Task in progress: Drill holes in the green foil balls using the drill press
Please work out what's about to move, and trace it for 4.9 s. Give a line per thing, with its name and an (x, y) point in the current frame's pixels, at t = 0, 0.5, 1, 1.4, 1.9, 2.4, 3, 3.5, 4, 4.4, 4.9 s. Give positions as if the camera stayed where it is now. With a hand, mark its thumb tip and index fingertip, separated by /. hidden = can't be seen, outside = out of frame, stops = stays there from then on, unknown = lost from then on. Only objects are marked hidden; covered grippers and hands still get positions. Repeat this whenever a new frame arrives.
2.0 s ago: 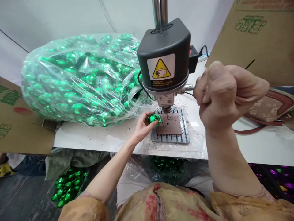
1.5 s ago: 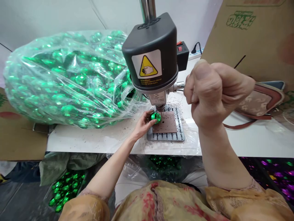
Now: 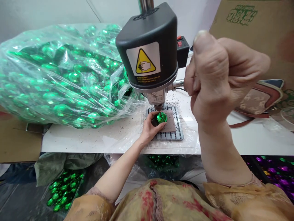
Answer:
green foil ball: hidden hidden hidden hidden hidden hidden hidden hidden hidden (145, 115) (155, 116)
metal drill press lever: (183, 82) (180, 87) (181, 89) (182, 90) (179, 84) (180, 87) (179, 83) (180, 82) (181, 82) stops
left hand: (167, 122)/(159, 113) (167, 121)/(160, 113) (167, 121)/(160, 113) (167, 121)/(160, 113) (166, 123)/(158, 114) (169, 174)/(177, 173) (133, 102)/(140, 101) (132, 84)/(134, 80) (129, 89)/(132, 82) (142, 115)/(140, 107) (155, 116)/(152, 110)

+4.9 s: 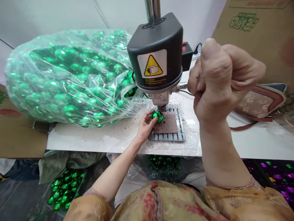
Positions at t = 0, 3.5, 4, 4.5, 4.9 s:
left hand: (158, 117)/(154, 111) (130, 105)/(138, 104) unknown
right hand: (208, 39)/(207, 90) (206, 4)/(197, 72) (201, 18)/(198, 73) (205, 20)/(200, 74) (204, 23)/(202, 73)

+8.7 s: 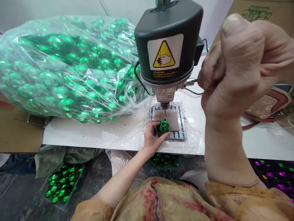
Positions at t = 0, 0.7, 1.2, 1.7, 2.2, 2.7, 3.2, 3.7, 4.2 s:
green foil ball: hidden hidden hidden hidden (154, 115) (162, 115) (165, 116) stops
metal drill press lever: (195, 80) (193, 84) (194, 81) (197, 79) (197, 79) (199, 79) (199, 79) (196, 84) (194, 87)
left hand: (170, 132)/(160, 123) (164, 167)/(173, 166) (140, 97)/(145, 95) (146, 92)/(147, 86) (153, 112)/(152, 108) (163, 117)/(159, 109) (170, 121)/(164, 111) stops

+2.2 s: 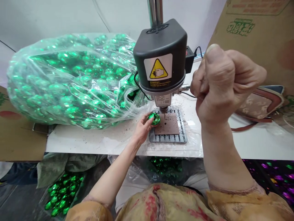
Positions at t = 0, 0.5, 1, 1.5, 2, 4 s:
green foil ball: (154, 119) (162, 119) (166, 120) (166, 120) (166, 120) hidden
left hand: (153, 116)/(152, 112) (164, 121)/(160, 113) (171, 124)/(164, 115) (170, 125)/(164, 115) (170, 125)/(165, 115) (139, 101)/(141, 94)
right hand: (208, 49)/(209, 90) (210, 48)/(212, 91) (208, 48)/(213, 89) (215, 90)/(206, 113) (198, 104)/(209, 118) (211, 52)/(209, 93)

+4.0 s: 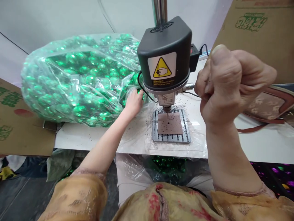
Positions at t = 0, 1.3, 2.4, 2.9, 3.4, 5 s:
metal drill press lever: (192, 87) (196, 87) (194, 90) (194, 92) (196, 87) (192, 84)
left hand: (142, 100)/(144, 93) (171, 125)/(166, 114) (173, 125)/(167, 115) (173, 125)/(167, 115) (172, 126)/(165, 117) (143, 94)/(144, 89)
right hand: (217, 49)/(214, 92) (221, 50)/(218, 93) (206, 94)/(212, 115) (197, 107)/(211, 122) (208, 45)/(210, 87) (215, 42)/(213, 86)

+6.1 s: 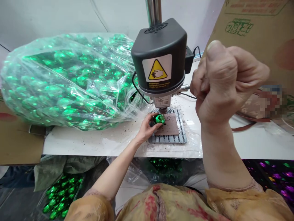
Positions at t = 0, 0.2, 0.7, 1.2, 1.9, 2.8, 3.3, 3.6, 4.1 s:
green foil ball: (159, 120) (162, 120) (165, 120) (166, 121) (166, 121) (166, 138) hidden hidden hidden
metal drill press lever: (188, 88) (189, 88) (190, 87) (189, 90) (187, 93) (186, 90) (188, 96) (189, 99) (193, 98)
left hand: (162, 123)/(159, 113) (165, 124)/(161, 114) (169, 125)/(164, 115) (170, 126)/(164, 116) (170, 127)/(164, 116) (172, 147)/(166, 136) (170, 176)/(169, 165) (174, 181)/(170, 181) (182, 211)/(176, 204)
right hand: (211, 46)/(210, 89) (211, 47)/(209, 90) (213, 23)/(208, 78) (206, 71)/(211, 107) (198, 105)/(215, 120) unknown

